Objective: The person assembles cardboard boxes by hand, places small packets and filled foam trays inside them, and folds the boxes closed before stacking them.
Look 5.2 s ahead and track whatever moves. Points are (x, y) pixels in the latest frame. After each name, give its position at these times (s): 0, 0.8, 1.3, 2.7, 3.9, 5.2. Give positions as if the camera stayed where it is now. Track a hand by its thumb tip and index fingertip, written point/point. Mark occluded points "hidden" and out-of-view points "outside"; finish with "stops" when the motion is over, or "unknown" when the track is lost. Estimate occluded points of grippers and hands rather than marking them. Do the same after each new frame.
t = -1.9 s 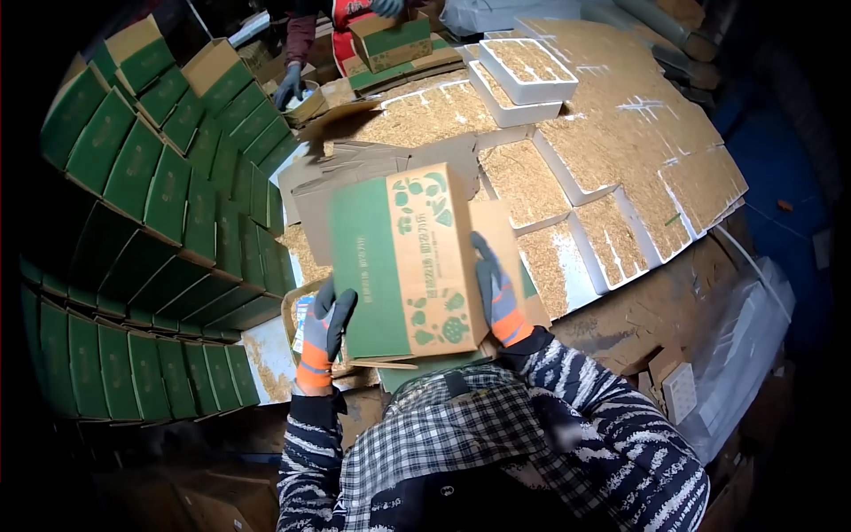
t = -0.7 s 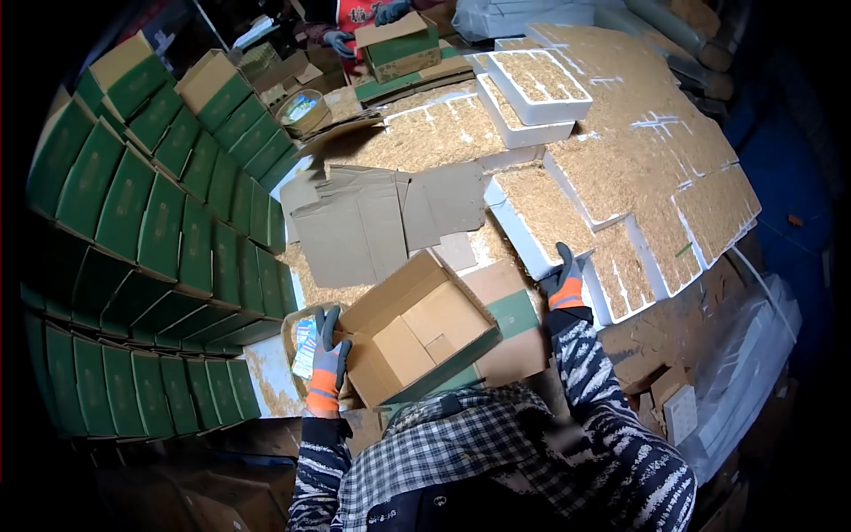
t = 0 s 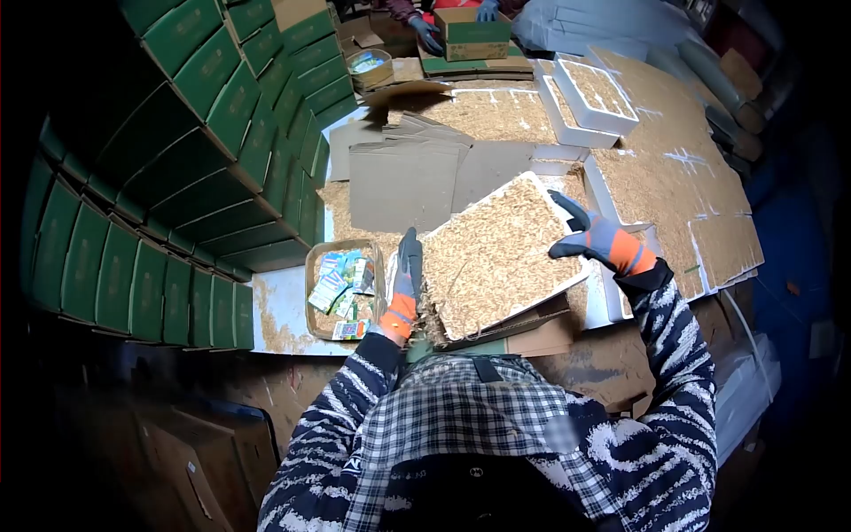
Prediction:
green and brown cardboard box: (512, 323) (492, 269) (492, 269) (492, 269) (503, 278) (277, 297)
green and brown cardboard box: (512, 343) (512, 343) (512, 343) (512, 343) (512, 343) (494, 308)
white foam tray filled with husks: (503, 255) (479, 288) (483, 291) (483, 291) hidden hidden
cardboard liner sheet: hidden hidden (572, 283) (540, 240) (502, 281) (277, 298)
small printed packet: (351, 330) (351, 330) (351, 330) (388, 261) (499, 290) (254, 296)
basket of packets: (344, 290) (344, 290) (364, 285) (391, 255) stops
left hand: (416, 251)/(409, 232) (330, 287)/(300, 273) (334, 307)/(326, 304) (387, 274)/(391, 259) (473, 290)/(445, 279) (462, 317)/(465, 290)
right hand: (555, 252)/(551, 198) (525, 251)/(521, 230) (551, 239)/(560, 222) (532, 296)/(524, 275) (542, 273)/(549, 242) (497, 353)/(507, 318)

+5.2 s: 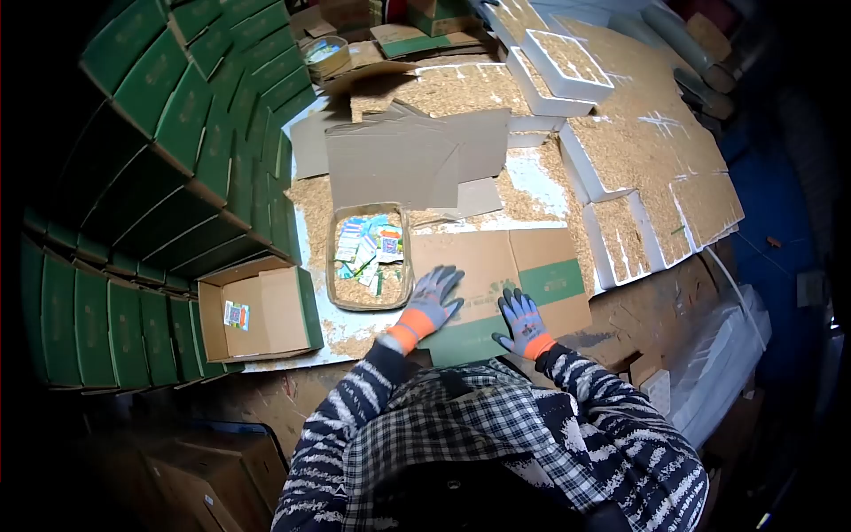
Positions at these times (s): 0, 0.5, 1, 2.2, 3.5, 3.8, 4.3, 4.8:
green and brown cardboard box: (495, 293) (596, 214) (628, 219) (500, 214) (533, 184) (526, 184) (533, 187) (533, 206)
cardboard liner sheet: (472, 144) (472, 144) (472, 144) (472, 144) (531, 132) (530, 160) (526, 146) (526, 146)
left hand: (459, 304)/(458, 275) (488, 242)/(469, 222) (465, 239)/(450, 228) (496, 258)/(489, 217) (448, 246)/(433, 218) stops
right hand: (497, 334)/(503, 298) (559, 219)/(564, 180) (585, 251)/(582, 240) (512, 272)/(492, 284) (487, 117)/(490, 81) (481, 144)/(471, 133) (468, 136)/(469, 111) (463, 109)/(466, 78)

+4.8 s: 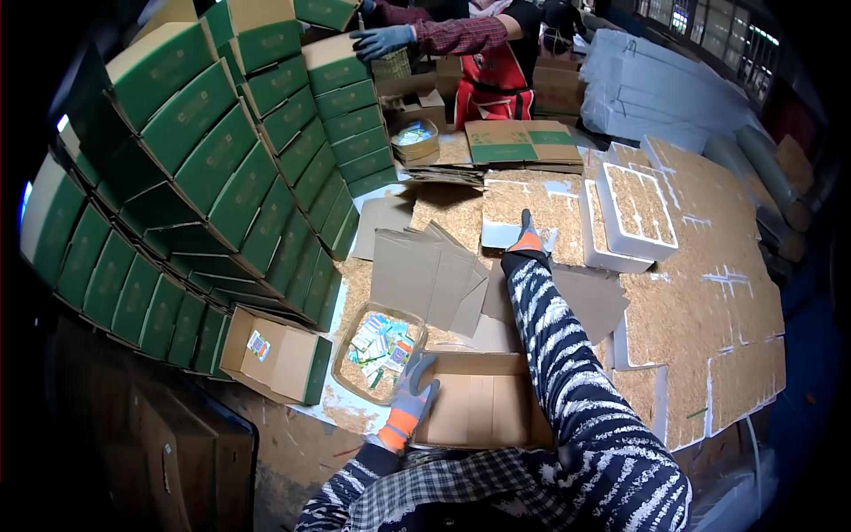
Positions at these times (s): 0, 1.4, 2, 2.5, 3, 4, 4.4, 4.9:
green and brown cardboard box: (481, 402) (457, 469) (475, 429) (472, 426) (472, 426) (481, 433) (484, 413) (450, 410)
white foam tray filled with husks: (529, 217) (471, 412) (473, 424) (473, 422) (473, 422) hidden hidden hidden
cardboard liner sheet: (578, 299) (578, 299) (578, 299) (545, 298) (463, 370) (479, 428) (483, 414) (453, 405)
small printed packet: hidden hidden hidden (373, 347) (363, 349) (489, 434) (490, 422) (483, 416)
left hand: (437, 384)/(432, 357) (440, 385)/(428, 352) (432, 389)/(419, 360) (399, 367)/(379, 339) (360, 354)/(363, 346) (445, 427)/(463, 407) (450, 419)/(445, 400) (363, 401)/(368, 382)
right hand: (516, 242)/(528, 210) (528, 397)/(545, 364) (517, 391)/(517, 370) (602, 307)/(608, 286) (543, 422)/(534, 419) (527, 430)/(508, 415) (520, 418)/(535, 378) (512, 403)/(518, 370)

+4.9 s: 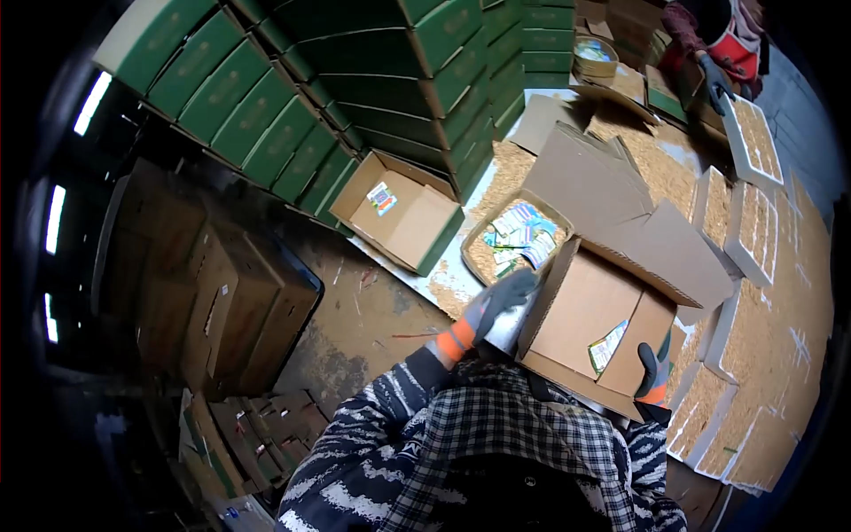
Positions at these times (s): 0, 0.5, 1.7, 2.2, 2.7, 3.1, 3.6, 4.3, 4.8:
green and brown cardboard box: (601, 326) (417, 229) (392, 196) stops
green and brown cardboard box: (674, 346) (674, 346) (593, 366) (619, 335) (618, 347) (641, 365) (636, 363) (585, 326) (601, 327)
cardboard liner sheet: (601, 323) (438, 224) (381, 194) stops
small printed packet: (608, 347) (457, 247) hidden hidden hidden hidden hidden hidden hidden
left hand: (504, 286)/(513, 268) (342, 233)/(338, 207) (578, 335)/(589, 303) (611, 323)/(623, 296) (642, 303)/(651, 290) (610, 386)/(642, 379) (608, 294)/(622, 284) (562, 376)/(574, 364) (574, 305)/(574, 265)
right hand: (643, 345)/(655, 315) (501, 253)/(545, 216) (584, 393)/(609, 369) (656, 370)/(676, 353) (632, 408)/(628, 403) (655, 384)/(672, 373) (632, 398)/(651, 364) (607, 404)/(608, 397) (697, 286)/(711, 269)

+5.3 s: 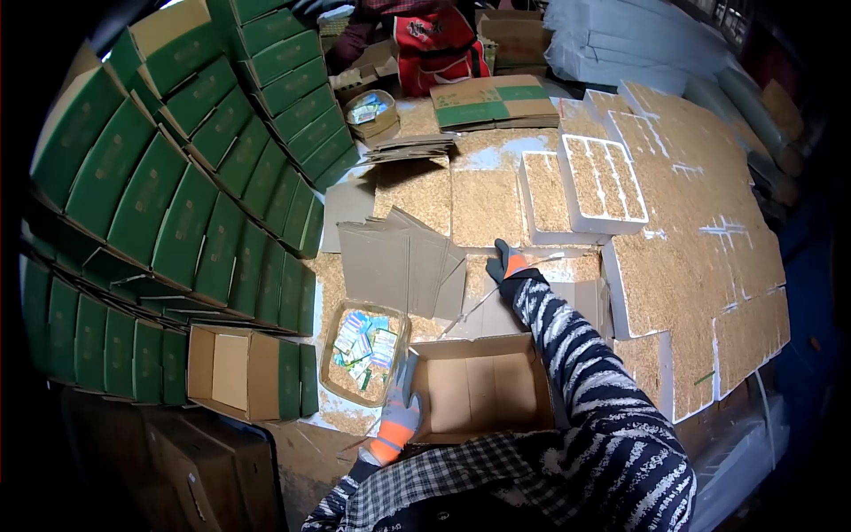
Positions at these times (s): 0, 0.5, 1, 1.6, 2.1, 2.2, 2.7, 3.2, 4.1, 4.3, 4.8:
green and brown cardboard box: (479, 388) (456, 377) (448, 381) (455, 385) (477, 384) (479, 382) (487, 430) (478, 401) (482, 401) (482, 401) (480, 410)
white foam tray filled with husks: (485, 206) (485, 200) (484, 193) (487, 187) (516, 234) (525, 271) (470, 405) (473, 407) (477, 402) (477, 402) hidden
cardboard liner sheet: (539, 309) (539, 309) (539, 309) (539, 309) (539, 309) (539, 309) (539, 309) (539, 309) (556, 294) (559, 304) (479, 423)
small printed packet: hidden hidden hidden hidden hidden hidden hidden hidden (357, 351) (353, 349) (473, 421)
left hand: (414, 397)/(404, 365) (398, 397)/(384, 365) (393, 402)/(374, 373) (398, 398)/(384, 366) (417, 387)/(401, 353) (429, 373)/(411, 344) (434, 379)/(411, 350) (413, 394)/(406, 361) (373, 369)/(375, 345) (360, 357)/(364, 342) (460, 426)/(468, 402)
right hand: (490, 264)/(497, 242) (480, 247)/(491, 229) (482, 232)/(493, 223) (491, 199)/(523, 211) (559, 268)/(565, 253) (592, 303)/(593, 276) (527, 390)/(555, 347) (504, 384)/(511, 378) (614, 275)/(615, 257) (622, 334)/(619, 319) (526, 435)/(528, 432)

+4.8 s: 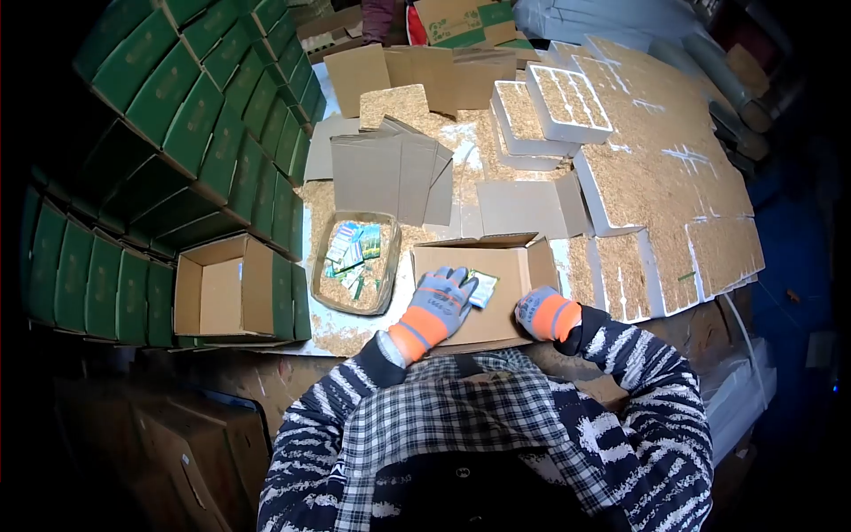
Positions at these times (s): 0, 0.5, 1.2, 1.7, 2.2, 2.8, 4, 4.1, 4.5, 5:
green and brown cardboard box: (481, 293) (490, 286) (466, 288) (250, 265) (198, 276) (198, 276) hidden hidden hidden hidden
cardboard liner sheet: (485, 295) (486, 288) (463, 286) (248, 255) hidden hidden hidden hidden hidden hidden
small printed packet: (480, 289) (488, 296) (465, 294) (272, 296) hidden hidden hidden hidden hidden hidden
left hand: (465, 308)/(470, 282) (412, 286)/(425, 249) (394, 291)/(403, 279) (192, 336)/(173, 337) (211, 347)/(187, 364) outside outside outside outside outside
right hand: (530, 320)/(530, 319) (583, 252)/(577, 219) (512, 277)/(513, 245) (328, 279)/(307, 262) (255, 276)/(257, 265) (286, 450)/(290, 451) outside outside unknown

